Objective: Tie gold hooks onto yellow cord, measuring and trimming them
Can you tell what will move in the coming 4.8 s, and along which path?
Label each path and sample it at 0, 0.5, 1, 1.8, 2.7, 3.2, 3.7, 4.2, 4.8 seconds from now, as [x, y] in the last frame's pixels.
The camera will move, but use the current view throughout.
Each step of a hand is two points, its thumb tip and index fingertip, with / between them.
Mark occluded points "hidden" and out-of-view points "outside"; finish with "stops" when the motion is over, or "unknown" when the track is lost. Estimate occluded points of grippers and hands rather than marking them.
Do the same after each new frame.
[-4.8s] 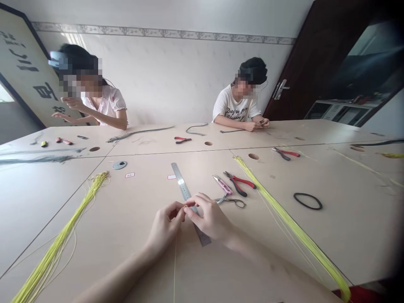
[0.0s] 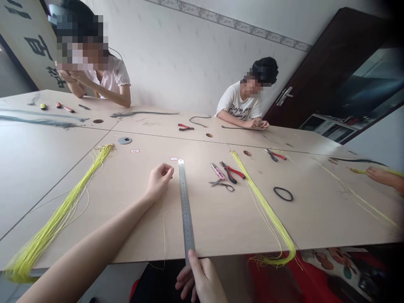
steel ruler: [186, 210] [178, 231] [316, 237] [247, 175] [224, 184] [223, 185] stops
yellow cord with gold hooks: [164, 210] [164, 214] [167, 215] [179, 193] [186, 190] stops
left hand: [175, 168]/[174, 174] [175, 167]/[174, 174] [181, 175]/[179, 182] [183, 182]/[181, 191] [186, 190]/[182, 197] [187, 194]/[184, 198] [187, 194]/[183, 198] [187, 191]/[182, 197] [186, 189]/[181, 197]
right hand: [188, 249]/[176, 286] [171, 255]/[159, 284] [229, 259]/[220, 265] [205, 175]/[200, 183] [201, 183]/[199, 187] [204, 181]/[202, 181] stops

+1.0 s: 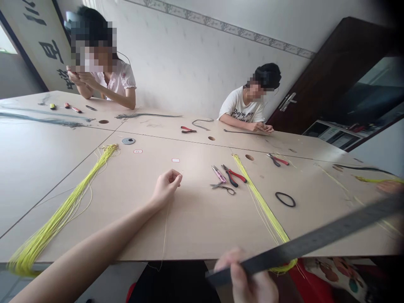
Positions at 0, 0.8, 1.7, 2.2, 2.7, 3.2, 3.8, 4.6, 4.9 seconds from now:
steel ruler: [316, 240] [248, 177] [225, 185] [224, 186] [222, 187] stops
yellow cord with gold hooks: [167, 215] [180, 193] [187, 191] stops
left hand: [182, 175]/[180, 182] [184, 183]/[182, 191] [187, 190]/[182, 197] [187, 194]/[185, 198] [188, 194]/[184, 197] [188, 191]/[183, 197] [187, 189]/[182, 197] [187, 191]/[181, 197] [189, 192]/[182, 196]
right hand: [228, 261]/[218, 266] [206, 176]/[201, 184] [202, 183]/[199, 188] [205, 181]/[203, 181] [205, 181]/[203, 181] [206, 181]/[203, 181] [206, 180]/[202, 181] [207, 181]/[203, 182] [206, 181]/[202, 185]

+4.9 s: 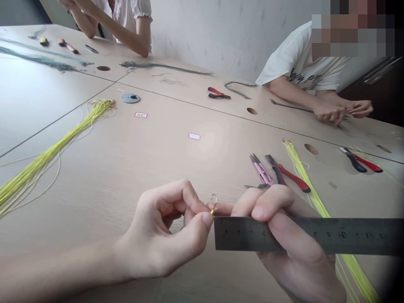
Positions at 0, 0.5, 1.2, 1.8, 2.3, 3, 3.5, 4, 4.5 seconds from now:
steel ruler: [311, 236] [309, 232] [327, 162] [320, 153] [317, 125] [347, 225] [332, 231] [328, 226] [329, 225]
yellow cord with gold hooks: [211, 213] [211, 222] [212, 214] [213, 215] [216, 208] [211, 200] [210, 203] [209, 207] [211, 210]
left hand: [213, 217]/[195, 228] [210, 232]/[194, 238] [210, 217]/[204, 237] [215, 217]/[208, 238] [215, 208]/[214, 229] [209, 200]/[203, 220] [209, 205]/[199, 223] [212, 211]/[200, 229] [209, 213]/[205, 236]
right hand: [271, 208]/[262, 222] [267, 210]/[258, 225] [228, 211]/[220, 203] [217, 210]/[219, 220] [223, 205]/[219, 215] [341, 202]/[329, 207] [266, 209]/[286, 220] [268, 203]/[283, 207] [269, 203]/[285, 207]

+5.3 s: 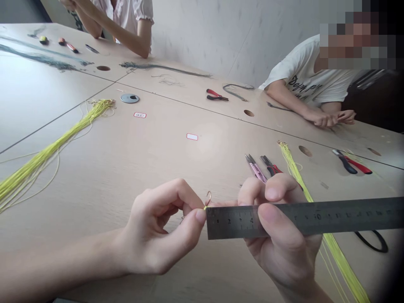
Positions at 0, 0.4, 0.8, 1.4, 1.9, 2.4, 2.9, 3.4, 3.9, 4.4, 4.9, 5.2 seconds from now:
steel ruler: [306, 218] [302, 218] [301, 219] [300, 221] stops
left hand: [200, 212]/[196, 231] [199, 213]/[191, 230] stops

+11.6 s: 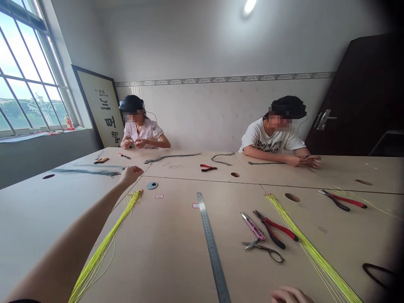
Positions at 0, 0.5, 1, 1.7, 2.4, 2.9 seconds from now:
yellow cord with gold hooks: [123, 215] [127, 174] hidden [219, 273] [222, 286] [217, 288]
left hand: [144, 171]/[142, 171] [136, 98]/[138, 98] [195, 116]/[198, 126] [213, 229]/[213, 237] [219, 244]/[223, 254] [218, 246]/[218, 256]

